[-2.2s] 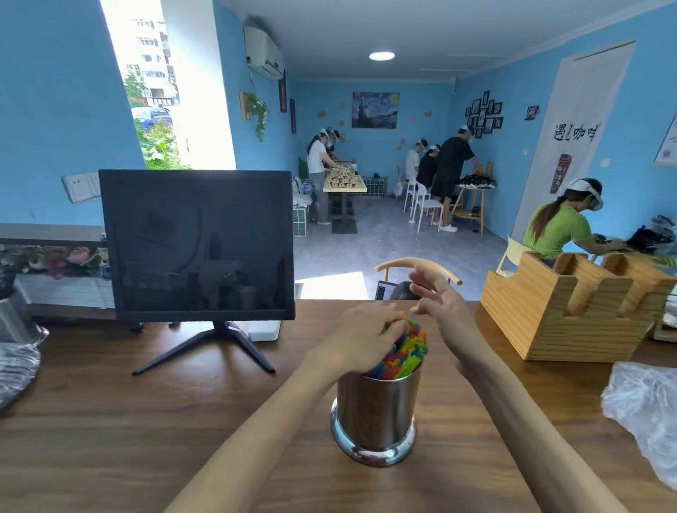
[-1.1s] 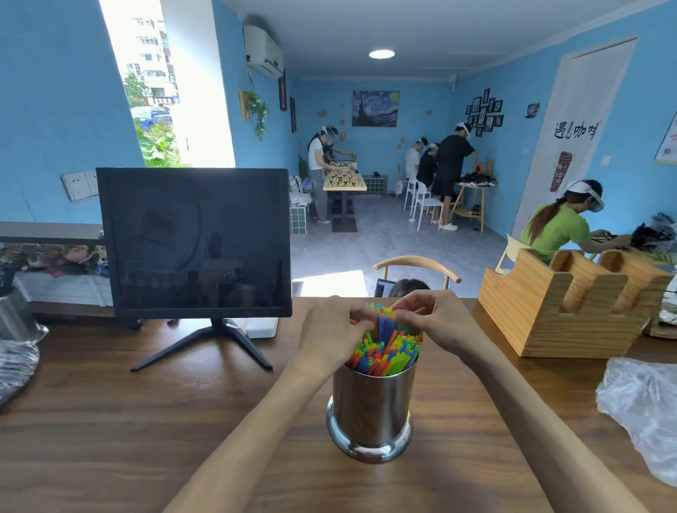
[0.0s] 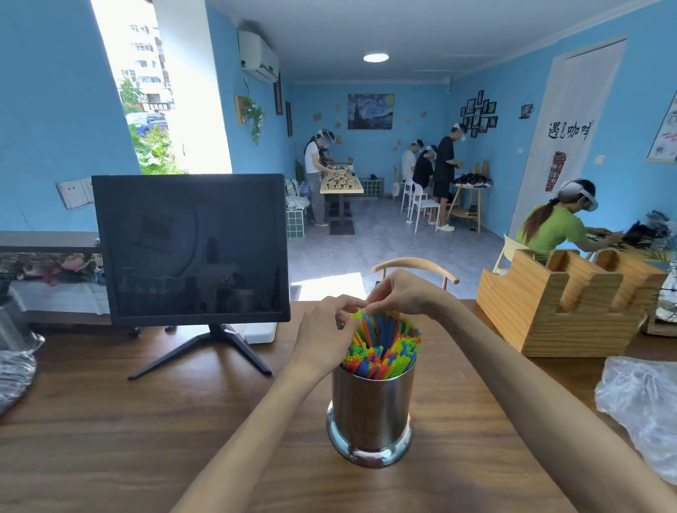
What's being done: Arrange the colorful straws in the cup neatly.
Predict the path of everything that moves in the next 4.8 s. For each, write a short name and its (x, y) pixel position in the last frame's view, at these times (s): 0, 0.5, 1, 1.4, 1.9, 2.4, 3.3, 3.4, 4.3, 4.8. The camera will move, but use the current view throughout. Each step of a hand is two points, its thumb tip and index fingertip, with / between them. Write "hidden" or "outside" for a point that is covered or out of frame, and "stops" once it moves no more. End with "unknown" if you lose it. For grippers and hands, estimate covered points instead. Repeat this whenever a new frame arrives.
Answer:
bunch of blue and yellow straws: hidden (383, 265) (362, 248) (356, 265) (365, 313) (392, 276) (366, 278) (365, 282) hidden hidden
left hand: (356, 314)/(363, 302) (378, 280)/(369, 257) (329, 252)/(338, 259) (353, 234)/(361, 237) (375, 307)/(377, 271) (371, 289)/(372, 301) (373, 293)/(366, 232) (373, 300)/(367, 237) (385, 305)/(377, 299) (391, 302)/(376, 278)
right hand: (363, 309)/(366, 310) (378, 218)/(374, 210) (424, 230)/(421, 228) (370, 331)/(375, 326) (367, 308)/(365, 301) (395, 235)/(390, 218) (385, 296)/(383, 292) (379, 306)/(379, 310) (375, 309)/(376, 304) (376, 285)/(379, 284)

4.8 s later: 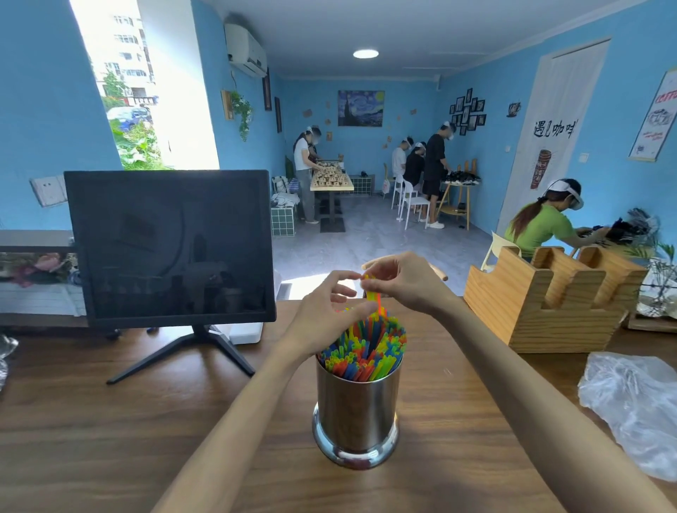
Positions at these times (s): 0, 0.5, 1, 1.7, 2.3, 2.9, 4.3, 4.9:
bunch of yellow and green straws: (372, 300) (371, 256) (331, 251) (348, 330) hidden hidden hidden hidden
red straw: hidden hidden (365, 317) (365, 317) (368, 318) (350, 274) hidden hidden
yellow straws: hidden hidden hidden hidden hidden hidden (370, 303) (359, 244)
left hand: (376, 301)/(362, 277) (368, 284)/(378, 289) (293, 249)/(304, 243) (354, 303)/(360, 299) (361, 302)/(356, 283) (335, 283)/(336, 270) (361, 295)/(360, 284) (332, 257)/(334, 256)
right hand: (361, 284)/(364, 282) (373, 214)/(372, 201) (393, 255)/(395, 249) (378, 300)/(371, 299) (357, 284)/(359, 289) (403, 260)/(398, 266) (363, 280)/(362, 282) (426, 218)/(424, 218)

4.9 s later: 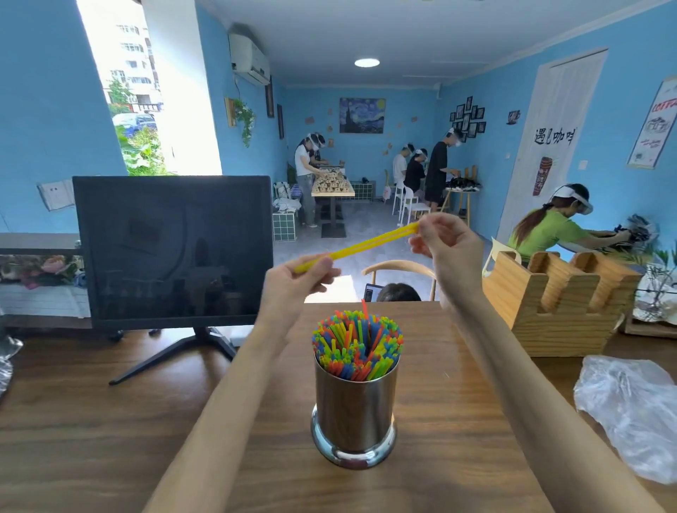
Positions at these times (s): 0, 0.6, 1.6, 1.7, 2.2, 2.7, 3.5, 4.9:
yellow straws: (358, 248) (349, 296) (338, 298) (331, 288) (332, 287) (338, 288) (372, 345) (366, 311)
red straw: (366, 315) (366, 315) (367, 246) (354, 254) (314, 274) (360, 251) (370, 319) (376, 317)
left hand: (331, 259)/(333, 259) (356, 282)/(349, 241) (322, 244)/(318, 246) (306, 234)/(304, 235) (290, 222)/(289, 225) (308, 222)/(308, 226) (360, 266)/(358, 251) (335, 309)/(335, 311)
right hand: (422, 222)/(420, 223) (365, 293)/(367, 286) (422, 231)/(424, 229) (397, 257)/(395, 251) (354, 311)/(353, 309) (420, 224)/(409, 234) (352, 254)/(330, 271) (355, 298)/(364, 285)

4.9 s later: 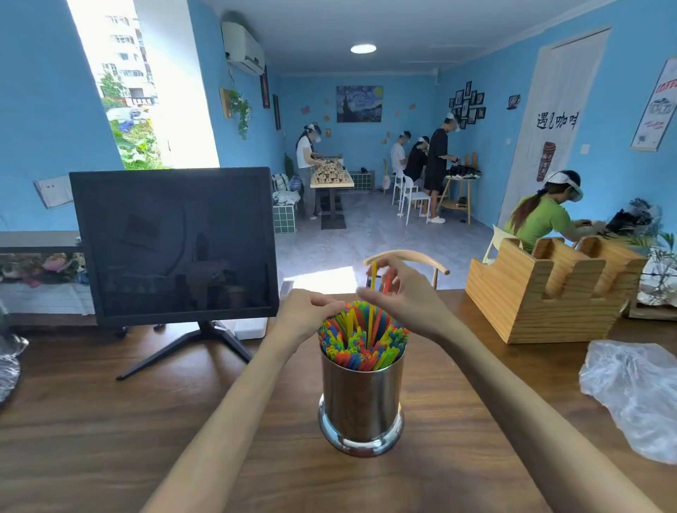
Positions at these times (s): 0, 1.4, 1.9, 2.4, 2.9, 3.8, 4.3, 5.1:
red straw: (381, 307) (345, 251) (402, 286) hidden hidden hidden hidden hidden
pair of green straws: hidden hidden hidden hidden hidden (363, 265) (402, 253) hidden
left hand: (340, 300)/(339, 302) (301, 231)/(296, 222) (358, 305)/(362, 302) (422, 344)/(402, 326) (393, 335)/(396, 326) (334, 241)/(327, 227) (354, 309)/(351, 302) (327, 294)/(327, 294)
right hand: (359, 288)/(368, 276) (391, 266)/(381, 270) (408, 234)/(416, 209) (400, 272)/(376, 295) (411, 300)/(398, 314) (394, 296)/(388, 300) (436, 209)/(423, 216) (372, 297)/(374, 308)

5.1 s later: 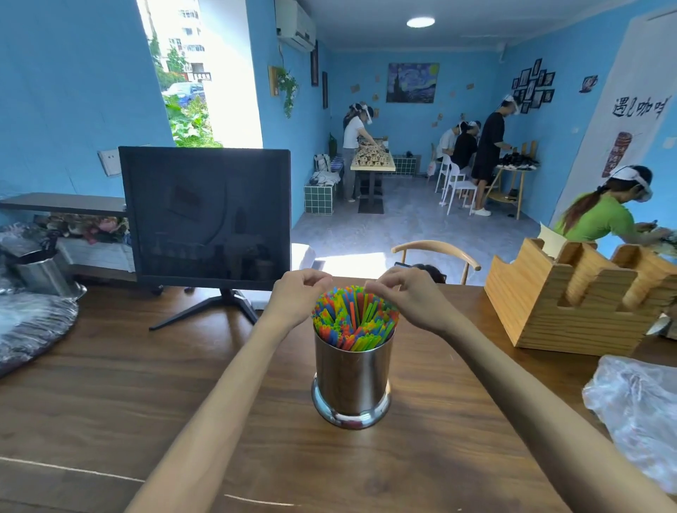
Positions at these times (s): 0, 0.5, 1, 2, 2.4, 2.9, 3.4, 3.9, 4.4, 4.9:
bunch of green and yellow straws: hidden hidden hidden (339, 235) (339, 242) (354, 281) hidden hidden hidden hidden
yellow and green straws: hidden hidden hidden hidden hidden hidden hidden (373, 254) (347, 227) (343, 270)
left hand: (327, 276)/(329, 275) (344, 284)/(343, 287) (343, 287)/(344, 288) (308, 225)/(312, 232) (333, 211)/(339, 211) (363, 269)/(367, 231) (370, 287)/(369, 292) (372, 271)/(379, 265) (306, 226)/(316, 223) (350, 240)/(340, 212)
right hand: (366, 283)/(369, 293) (383, 271)/(375, 275) (359, 285)/(363, 288) (397, 243)/(399, 241) (352, 300)/(354, 292) (369, 281)/(364, 280) (369, 287)/(369, 287) (369, 221)/(365, 213) (414, 225)/(409, 219) (354, 313)/(353, 315)

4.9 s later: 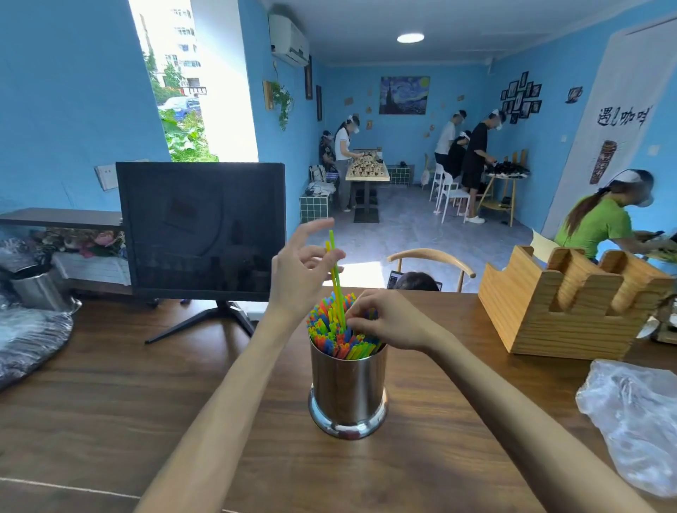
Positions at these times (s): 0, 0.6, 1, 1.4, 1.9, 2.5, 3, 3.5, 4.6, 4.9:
red straw: hidden hidden hidden hidden hidden (360, 246) (326, 289) hidden hidden hidden
bunch of green and yellow straws: hidden hidden hidden hidden hidden hidden hidden hidden (348, 305) (362, 280)
left hand: (343, 250)/(333, 223) (362, 307)/(359, 309) (347, 299)/(358, 288) (345, 293)/(349, 284) (369, 305)/(369, 303) (310, 256)/(317, 261) (332, 270)/(330, 244) (346, 300)/(341, 307) (350, 294)/(355, 302) (350, 318)/(355, 312)
right hand: (349, 322)/(348, 324) (365, 296)/(369, 308) (369, 295)/(365, 298) (373, 298)/(372, 298) (377, 327)/(376, 320) (418, 233)/(411, 232) (341, 370)/(346, 343) (334, 369)/(339, 341) (348, 275)/(349, 267) (375, 231)/(374, 225)

